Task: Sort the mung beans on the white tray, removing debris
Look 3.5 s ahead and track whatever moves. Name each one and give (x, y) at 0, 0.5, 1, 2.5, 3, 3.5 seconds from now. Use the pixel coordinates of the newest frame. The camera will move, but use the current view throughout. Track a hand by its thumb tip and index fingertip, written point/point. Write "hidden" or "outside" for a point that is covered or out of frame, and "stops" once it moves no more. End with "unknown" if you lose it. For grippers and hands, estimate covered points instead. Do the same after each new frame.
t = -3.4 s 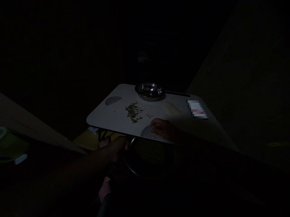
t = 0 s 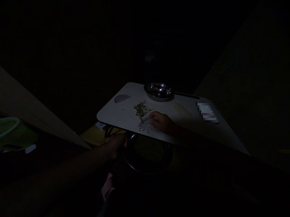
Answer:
clear plastic semicircular scraper: (145, 123) (150, 124) (158, 118) (158, 119) (157, 121) (155, 122)
right hand: (150, 123)/(149, 119) (154, 123)/(154, 120) (161, 117)/(161, 115) (162, 118)/(162, 116) (162, 121)/(162, 118) (159, 121)/(158, 118)

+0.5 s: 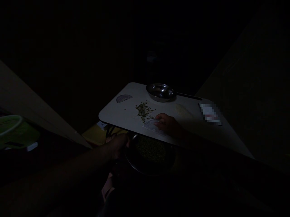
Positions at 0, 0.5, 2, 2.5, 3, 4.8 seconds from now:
clear plastic semicircular scraper: (151, 124) (160, 119) (159, 119) (159, 122) (157, 122) (161, 121)
large steel bowl of mung beans: (150, 153) hidden (152, 154) (152, 154) (152, 154) (157, 152)
right hand: (155, 124)/(156, 120) (163, 117)/(163, 115) (164, 119)/(163, 116) (164, 121)/(163, 118) (161, 122)/(160, 118) (165, 122)/(165, 120)

